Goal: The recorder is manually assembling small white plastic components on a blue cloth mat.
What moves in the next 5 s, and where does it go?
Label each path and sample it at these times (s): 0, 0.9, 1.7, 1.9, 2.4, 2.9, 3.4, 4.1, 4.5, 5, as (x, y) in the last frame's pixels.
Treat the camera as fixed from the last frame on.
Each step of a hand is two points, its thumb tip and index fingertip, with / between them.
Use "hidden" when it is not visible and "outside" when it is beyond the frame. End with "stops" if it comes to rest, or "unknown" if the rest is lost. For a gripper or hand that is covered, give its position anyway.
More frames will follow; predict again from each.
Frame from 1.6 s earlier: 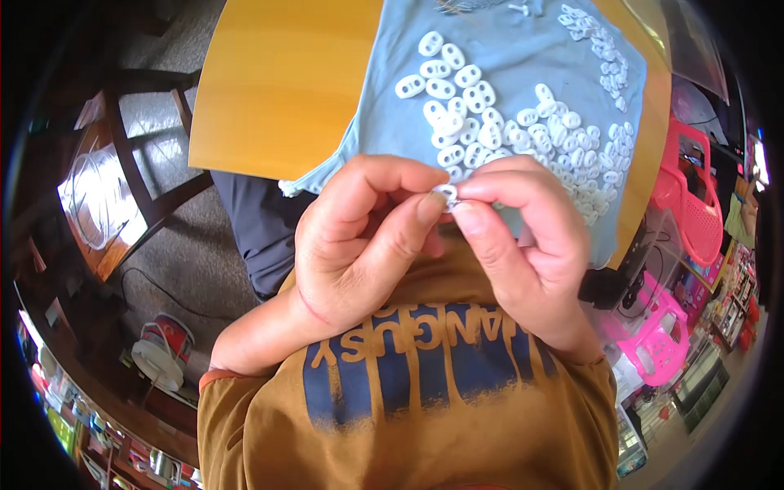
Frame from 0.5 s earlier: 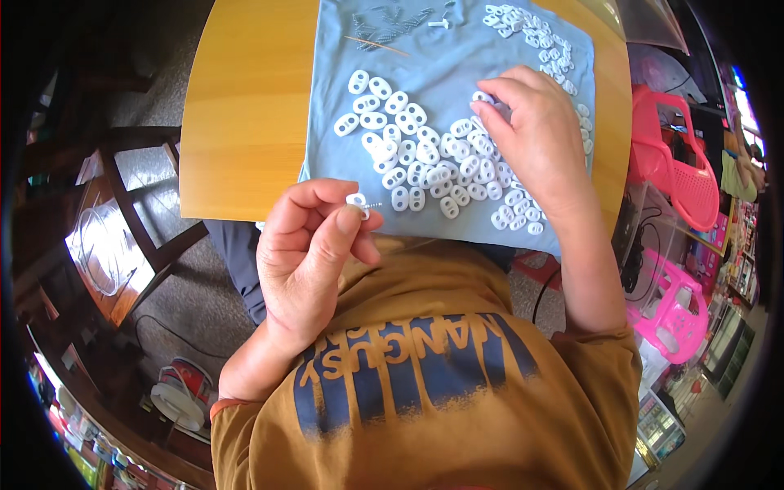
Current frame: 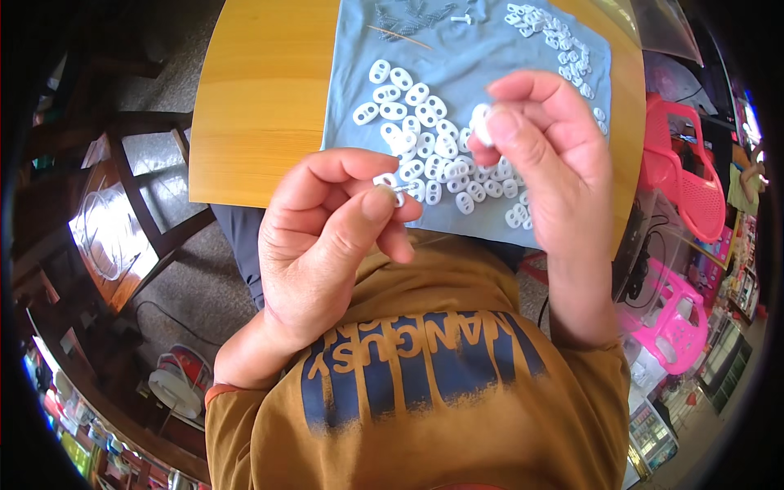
white two-hole cord-lock plunger: (388, 187) (414, 190) (416, 201) (410, 195) (412, 195) (412, 196) (413, 191) (425, 194) (430, 201) (442, 208)
small metal coil spring: (405, 187) (430, 193) (431, 197) (431, 195) (430, 193) (430, 191) hidden hidden hidden hidden
white oval cord-lock shell: (483, 124) (452, 180) (446, 186) (451, 186) (445, 184) (446, 184) (431, 186) (438, 179) (439, 185) (449, 193)
left hand: (373, 196)/(384, 163) (408, 187)/(412, 168) (408, 207)/(417, 187) (406, 204)/(412, 181) (408, 204)/(411, 178) (411, 208)/(412, 180) (409, 203)/(410, 175) (414, 212)/(414, 151) (413, 220)/(418, 157) (424, 228)/(430, 160)
right hand: (504, 110)/(492, 98) (490, 181)/(447, 160) (475, 188)/(444, 173) (476, 174)/(443, 163) (464, 182)/(446, 162) (464, 180)/(447, 156) (451, 183)/(433, 161) (459, 195)/(443, 160) (438, 220)/(442, 150) (453, 223)/(451, 161)

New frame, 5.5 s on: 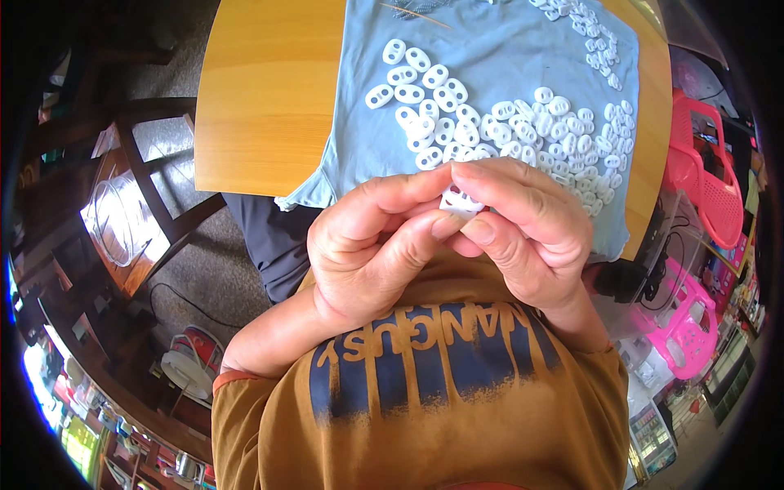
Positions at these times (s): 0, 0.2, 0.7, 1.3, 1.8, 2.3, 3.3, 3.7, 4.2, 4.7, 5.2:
white two-hole cord-lock plunger: (458, 208) (462, 205) (451, 209) (456, 192) (456, 207) (449, 217) (447, 227) hidden hidden hidden hidden
white oval cord-lock shell: (463, 197) (465, 199) (452, 200) (458, 180) (458, 197) (451, 205) (450, 221) hidden hidden hidden hidden
left hand: (439, 226)/(447, 163) (441, 223)/(448, 178) (431, 232)/(428, 178) (442, 217)/(434, 149) (436, 234)/(436, 183) (428, 244)/(428, 179) (425, 238)/(432, 197) unknown
right hand: (471, 218)/(455, 172) (472, 223)/(457, 183) (456, 231)/(449, 180) (474, 211)/(459, 150) (463, 223)/(452, 172) (455, 237)/(448, 175) (454, 252)/(463, 188) (517, 240)/(528, 215) (557, 235)/(566, 223) (617, 225)/(629, 202) (629, 209)/(636, 190)

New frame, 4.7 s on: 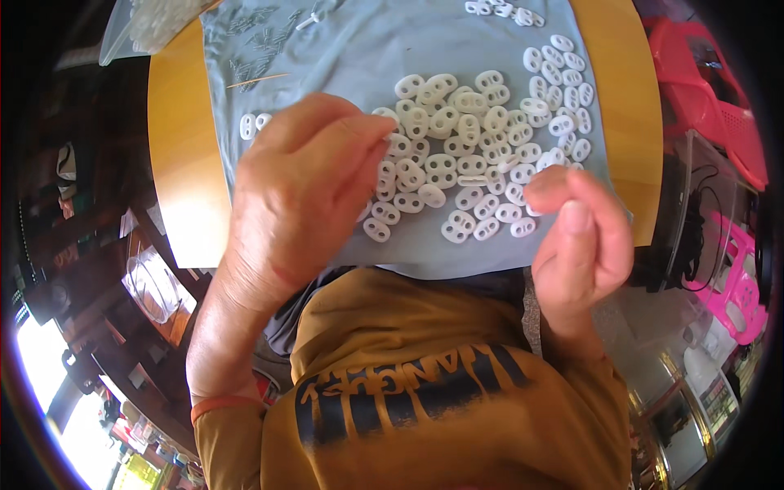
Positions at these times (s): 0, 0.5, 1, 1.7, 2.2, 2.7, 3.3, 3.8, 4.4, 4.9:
yellow wooden table: (355, 39) (355, 39) (355, 39) (355, 39) (355, 39) (355, 39) (361, 51) (355, 61) (361, 86) (361, 86)
left hand: (371, 151)/(380, 130) (391, 167)/(411, 142) (454, 17)/outside (489, 25)/(488, 10) (246, 124)/(255, 111) (151, 262)/(149, 252) (175, 235)/(179, 232) (180, 238)/(182, 234) (165, 269)/(162, 264) (232, 236)/(226, 225)
right hand: (568, 207)/(571, 167) (592, 177)/(592, 143) (579, 181)/(577, 156) (586, 197)/(586, 168) (602, 197)/(605, 164) (449, 332)/(438, 336) (568, 221)/(530, 207) (569, 232)/(543, 201) (543, 285)/(533, 289) (342, 36)/(344, 30)

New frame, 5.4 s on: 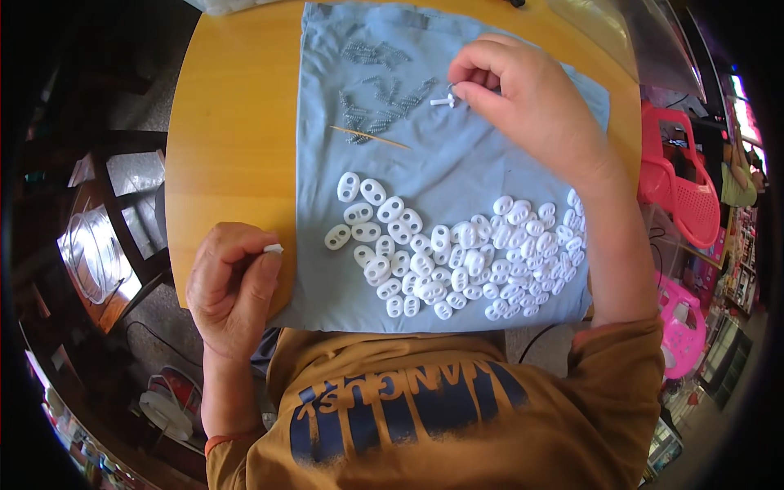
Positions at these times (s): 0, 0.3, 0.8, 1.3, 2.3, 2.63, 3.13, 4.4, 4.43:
white two-hole cord-lock plunger: (273, 249) (271, 248) (360, 289) (377, 307) (384, 297) (381, 288) (374, 299) (359, 295) (357, 294)
small metal coil spring: (453, 86) (439, 138) (386, 325) (366, 349) (368, 320) (368, 311) (370, 318) (384, 300) (382, 300)
left hand: (268, 253)/(267, 243) (267, 257)/(265, 244) (343, 301)/(352, 257) (365, 317)/(376, 289) (375, 306)/(377, 292) (374, 301)/(375, 287) (360, 312)/(370, 281) (352, 307)/(348, 278) (350, 305)/(346, 276)
right hand: (471, 88)/(472, 84) (474, 95)/(481, 91) (443, 285)/(431, 234) (409, 322)/(402, 265) (409, 299)/(399, 279) (406, 297)/(397, 278) (403, 295)/(401, 269) (430, 301)/(440, 271) (456, 282)/(468, 253)

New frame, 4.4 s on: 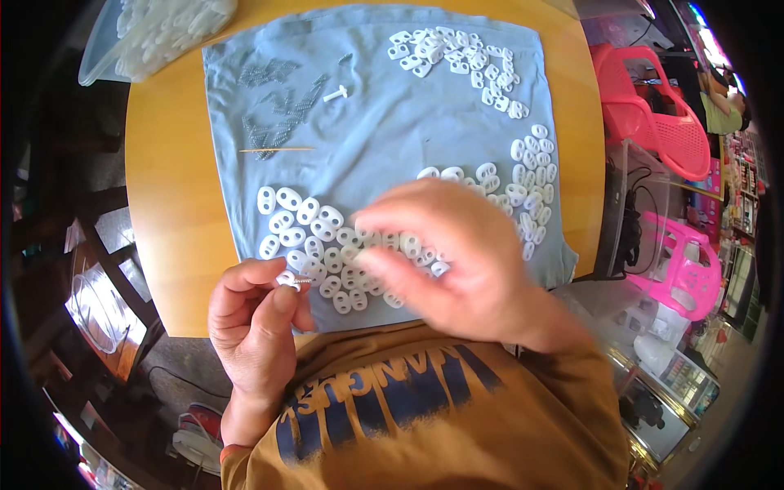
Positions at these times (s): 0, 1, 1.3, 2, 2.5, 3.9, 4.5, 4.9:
white two-hole cord-lock plunger: (289, 281) (310, 291) (328, 286) (315, 290) (303, 277) (310, 277) (322, 280) (320, 293)
small metal coil spring: (305, 281) (327, 292) (347, 283) (332, 290) (320, 273) (324, 273) hidden hidden
white oval cord-lock shell: hidden (428, 218) (364, 272) (335, 277) (343, 268) (329, 272) (326, 274) (328, 280)
left hand: (284, 292)/(276, 264) (301, 304)/(295, 273) (321, 299)/(312, 267) (314, 308)/(303, 274) (309, 294)/(289, 262) (316, 295)/(298, 264) (326, 300)/(311, 267) (325, 313)/(303, 254)
right hand: (376, 249)/(370, 214) (437, 230)/(430, 207) (374, 284)/(360, 259) (357, 285)/(336, 268) (353, 267)/(340, 255) (343, 275)/(326, 246) (341, 274)/(321, 259) (341, 299)/(311, 261)

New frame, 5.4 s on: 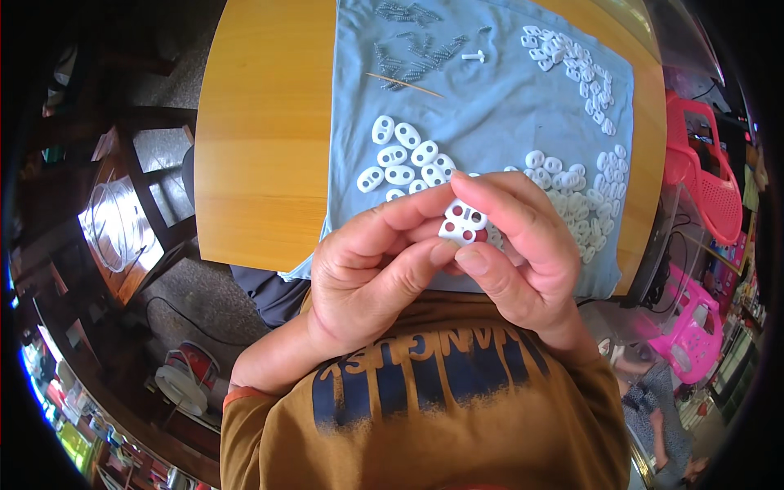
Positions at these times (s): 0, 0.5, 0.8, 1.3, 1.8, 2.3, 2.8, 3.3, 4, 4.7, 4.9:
white two-hole cord-lock plunger: (457, 233) (458, 243) (454, 254) (450, 248) (449, 269) hidden hidden hidden (445, 272) (439, 249) (434, 250)
white oval cord-lock shell: (467, 216) (465, 231) (457, 247) (453, 242) (452, 263) (427, 265) (406, 267) (389, 268) (448, 260) (439, 242) (434, 242)
left hand: (437, 254)/(450, 183) (441, 265)/(444, 204) (439, 274)/(437, 221) (425, 269)/(421, 221) (382, 286)/(389, 233) (340, 269)/(360, 223) (324, 254)/(333, 216) (349, 274)/(348, 233) (406, 293)/(418, 233) (413, 270)/(420, 220) (402, 268)/(415, 218)
right hand: (460, 253)/(459, 176) (463, 257)/(452, 196) (456, 265)/(449, 214) (465, 264)/(460, 205) (495, 313)/(523, 238) (455, 331)/(512, 301) (403, 294)/(418, 260) (405, 302)/(413, 250) (445, 279)/(454, 226) (443, 257)/(445, 218) (441, 260)/(439, 216)

